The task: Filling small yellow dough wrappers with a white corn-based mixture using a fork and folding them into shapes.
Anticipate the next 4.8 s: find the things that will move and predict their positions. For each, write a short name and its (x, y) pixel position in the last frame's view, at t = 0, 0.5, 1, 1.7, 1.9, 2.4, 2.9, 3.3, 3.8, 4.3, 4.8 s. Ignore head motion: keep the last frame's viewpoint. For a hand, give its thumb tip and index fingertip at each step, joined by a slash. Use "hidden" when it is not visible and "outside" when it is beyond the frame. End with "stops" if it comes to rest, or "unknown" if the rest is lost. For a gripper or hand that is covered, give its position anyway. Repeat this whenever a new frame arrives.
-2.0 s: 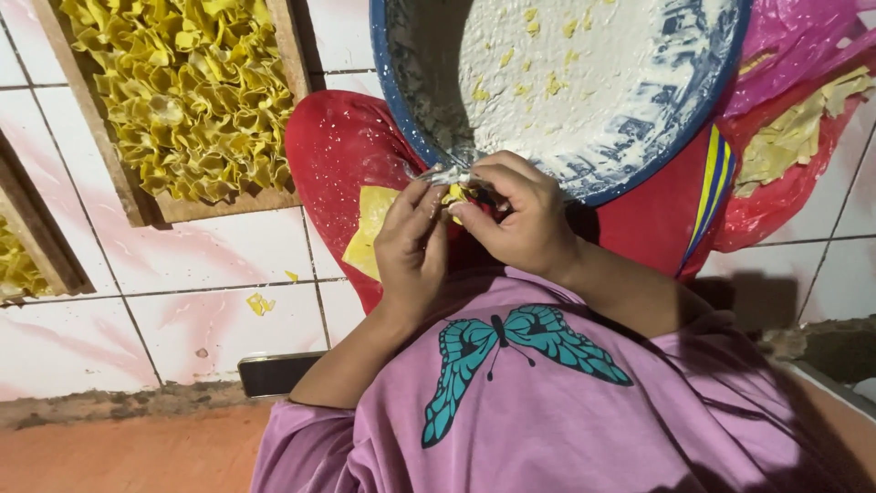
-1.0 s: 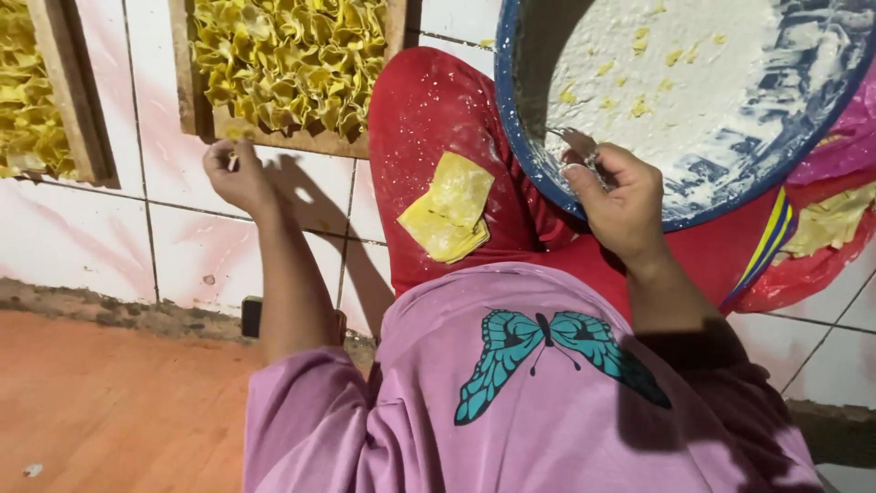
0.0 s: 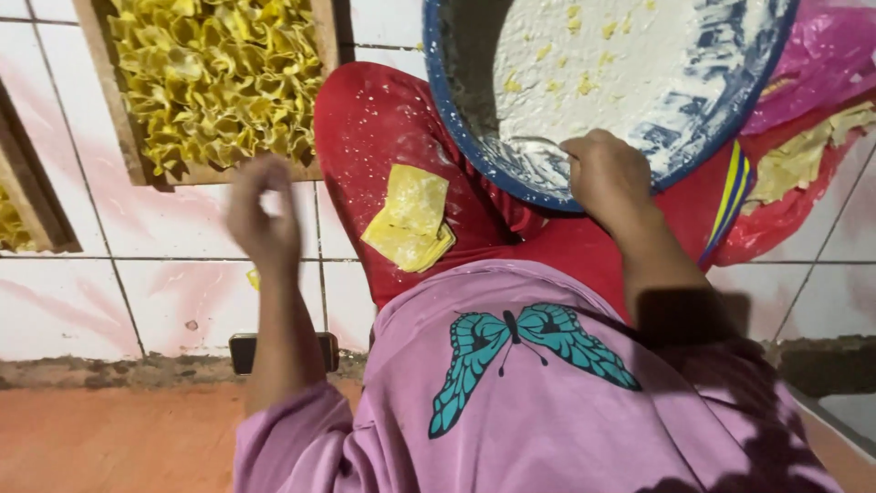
metal fork: (550, 145) (563, 155) (540, 157) (488, 152) (556, 144) (544, 163) (479, 156) (511, 151) (506, 186) (503, 196) (513, 194)
yellow dough wrapper: (416, 199) (425, 193) (412, 155) (424, 133) (386, 128) (398, 151) (444, 154) (406, 138) (485, 175) (488, 212) (489, 192)
left hand: (275, 167)/(282, 163) (423, 215)/(427, 212) (391, 160)/(391, 152) (375, 128)/(403, 119) (329, 127)/(359, 114) (354, 148)/(376, 142) (399, 141)/(430, 133) (355, 125)/(388, 111) (458, 154)/(474, 170) (473, 151)/(507, 169) (481, 191)/(488, 171)
right hand: (577, 158)/(565, 154) (588, 162)/(580, 167) (567, 173)/(554, 159) (534, 168)/(522, 158) (578, 150)/(571, 151) (565, 167)/(557, 178) (516, 180)/(500, 163) (541, 164)/(526, 152) (503, 176)/(504, 173) (499, 198)/(501, 191) (506, 195)/(507, 191)

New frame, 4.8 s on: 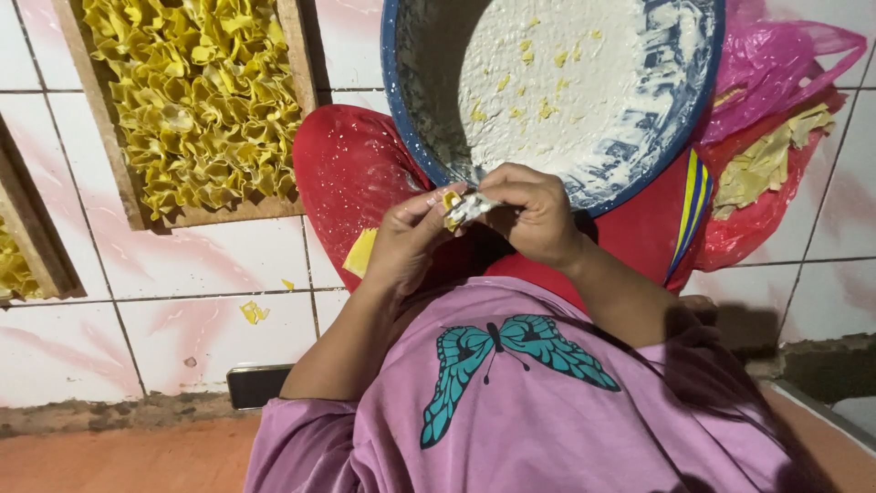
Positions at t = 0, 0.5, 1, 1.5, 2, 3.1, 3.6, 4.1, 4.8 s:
metal fork: (476, 205) (483, 176) (483, 182) (474, 182) (517, 154) (541, 155) (544, 160) (529, 169) (403, 187)
yellow dough wrapper: (452, 205) (455, 203) (463, 202) (465, 205) (227, 213) hidden hidden hidden hidden
yellow dough wrapper: hidden hidden hidden hidden (387, 252) (387, 252) (392, 252) (389, 250) (405, 212)
left hand: (449, 205)/(455, 186) (444, 200)/(447, 179) (464, 205)/(458, 189) (467, 218)/(465, 191) (229, 211)/(218, 213) (409, 288)/(406, 274) (398, 284)/(398, 277) (359, 257)/(362, 268) (398, 227)/(396, 232)
right hand: (469, 207)/(470, 204) (487, 193)/(483, 189) (468, 214)/(479, 202) (477, 200)/(476, 199) (500, 176)/(503, 176) (561, 162)/(551, 161) (565, 165)/(559, 173) (549, 178)/(540, 177) (402, 241)/(415, 199)

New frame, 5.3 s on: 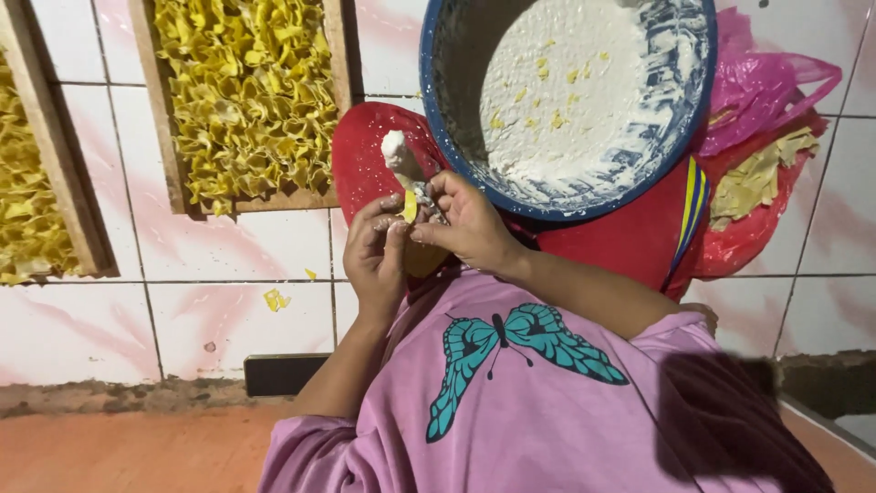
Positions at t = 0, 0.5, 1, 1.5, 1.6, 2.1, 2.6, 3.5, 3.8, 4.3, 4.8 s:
metal fork: (415, 181) (422, 179) (431, 176) (442, 196) (446, 192) (442, 205) (448, 204) (463, 207) (456, 227) (482, 174) (469, 187)
yellow dough wrapper: (409, 207) (403, 211) (375, 204) (406, 196) (395, 194) (399, 201) (424, 207) (436, 222) (434, 235) (441, 210) (455, 208)
left hand: (404, 221)/(406, 228) (377, 211)/(388, 216) (342, 204)/(348, 183) (360, 194)/(380, 181) (348, 194)/(370, 182) (355, 185)/(381, 165) (368, 196)/(397, 214) (432, 215)/(441, 199) (443, 220)/(445, 201) (424, 209)/(426, 197) (449, 219)/(449, 188)
right hand: (404, 233)/(421, 195) (426, 216)/(428, 187) (451, 198)/(444, 186) (467, 200)/(455, 192) (475, 195)/(462, 187) (471, 213)/(461, 212) (454, 211)/(454, 201) (458, 209)/(456, 204) (454, 217)/(444, 215) (463, 199)/(465, 204) (448, 211)/(458, 197)

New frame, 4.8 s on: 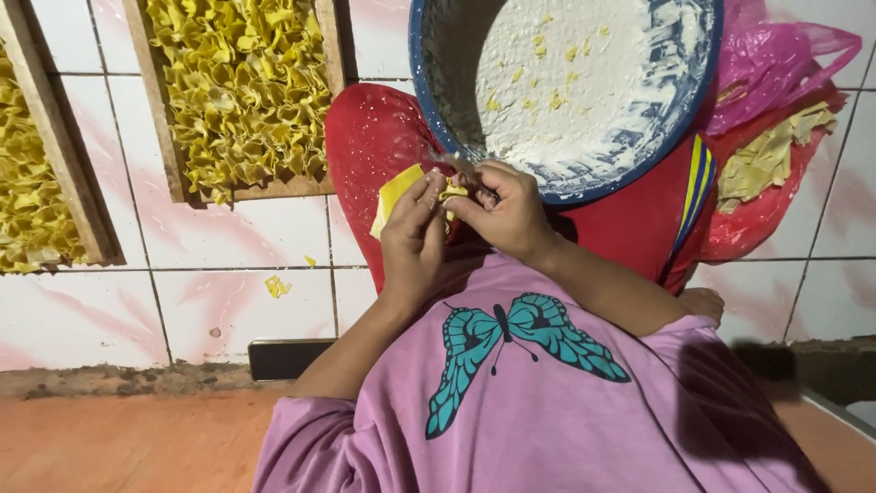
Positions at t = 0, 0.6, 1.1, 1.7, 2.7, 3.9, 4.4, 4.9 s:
metal fork: (465, 174) (467, 162) (514, 135) (543, 146) (522, 153) (483, 160) (458, 200) (487, 182)
yellow dough wrapper: (452, 196) (401, 200) (277, 186) hidden hidden hidden hidden hidden
yellow dough wrapper: (400, 189) (400, 189) (400, 189) (400, 189) (423, 182) (397, 160) (456, 187) (453, 192)
left hand: (445, 207)/(445, 176) (401, 204)/(397, 184) (288, 186)/(279, 187) (369, 212)/(378, 220) (424, 205)/(423, 207) (356, 164)/(373, 156) (427, 173)/(456, 188) (430, 192)/(446, 172)
right hand: (444, 200)/(454, 184) (464, 192)/(466, 186) (504, 150)/(515, 180) (566, 152)/(559, 149) (538, 160)/(532, 162) (502, 177)/(494, 168) (462, 190)/(462, 185) (474, 192)/(474, 177)

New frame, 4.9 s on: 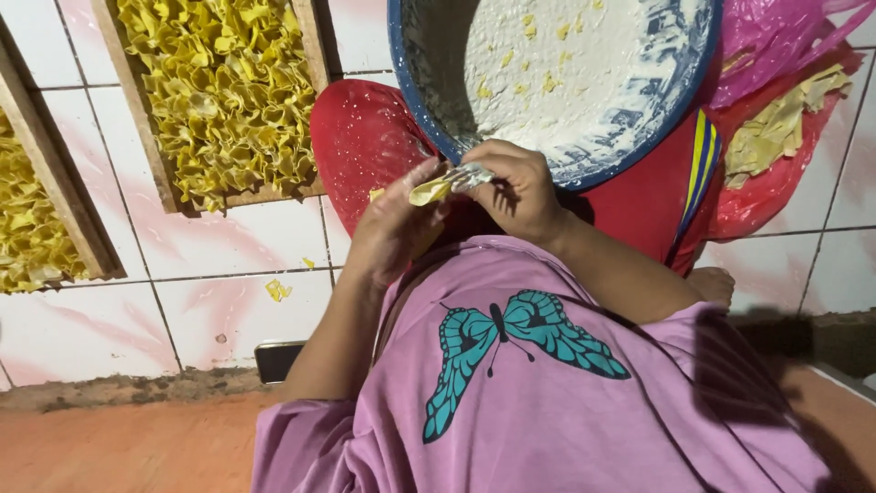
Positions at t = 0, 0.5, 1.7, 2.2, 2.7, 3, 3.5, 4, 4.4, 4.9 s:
metal fork: (474, 174) (452, 218) (439, 189) (495, 143) (502, 126) (541, 131) (547, 132) (539, 144) (513, 140) (440, 180)
yellow dough wrapper: (431, 190) (431, 202) (434, 204) (256, 198) hidden hidden hidden hidden hidden hidden
yellow dough wrapper: hidden hidden (381, 214) (381, 214) (381, 214) (381, 214) (397, 208) (393, 207) (384, 208) (415, 179)
left hand: (416, 186)/(433, 164) (441, 214)/(441, 194) (445, 206)/(443, 188) (274, 200)/(260, 201) (270, 195)/(248, 190) (387, 227)/(386, 217) (398, 221)/(393, 211) (416, 228)/(411, 220) (367, 202)/(373, 203) (375, 176)/(404, 171)
right hand: (461, 184)/(459, 169) (442, 209)/(438, 201) (453, 194)/(441, 188) (475, 163)/(475, 161) (506, 143)/(502, 132) (563, 138)/(558, 139) (573, 140)/(570, 147) (561, 152)/(554, 156) (538, 152)/(531, 144) (470, 184)/(461, 176)

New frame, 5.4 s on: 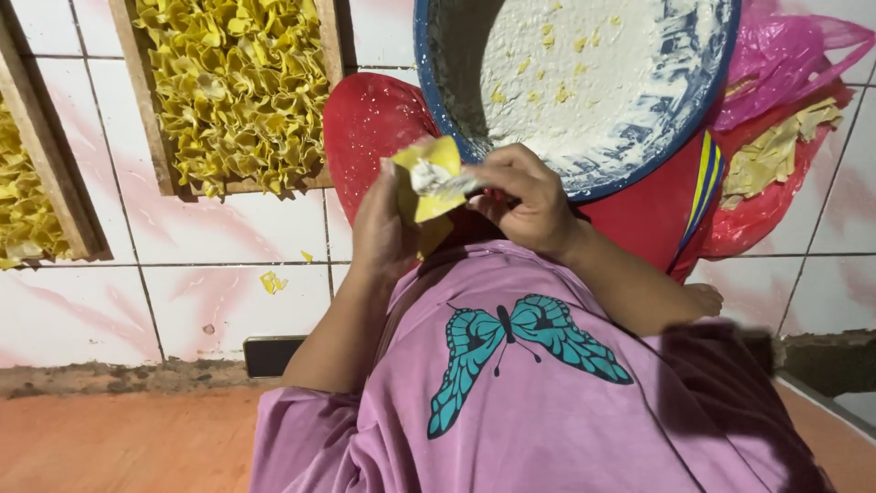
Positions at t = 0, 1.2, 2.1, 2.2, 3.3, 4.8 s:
metal fork: (458, 182) (468, 201) (481, 166) (481, 169) (513, 143) (554, 148)
yellow dough wrapper: (431, 178) (452, 201) (461, 192) (464, 191) (246, 182) hidden
yellow dough wrapper: hidden hidden hidden hidden (408, 221) (417, 204)
left hand: (379, 142)/(408, 191) (454, 200)/(455, 178) (462, 196)/(455, 178) (461, 194)/(457, 176) (252, 182)/(246, 189) (414, 223)/(414, 223)
right hand: (469, 194)/(468, 173) (464, 200)/(463, 196) (468, 194)/(479, 196) (462, 203)/(474, 186) (489, 159)/(497, 173) (578, 157)/(573, 159)

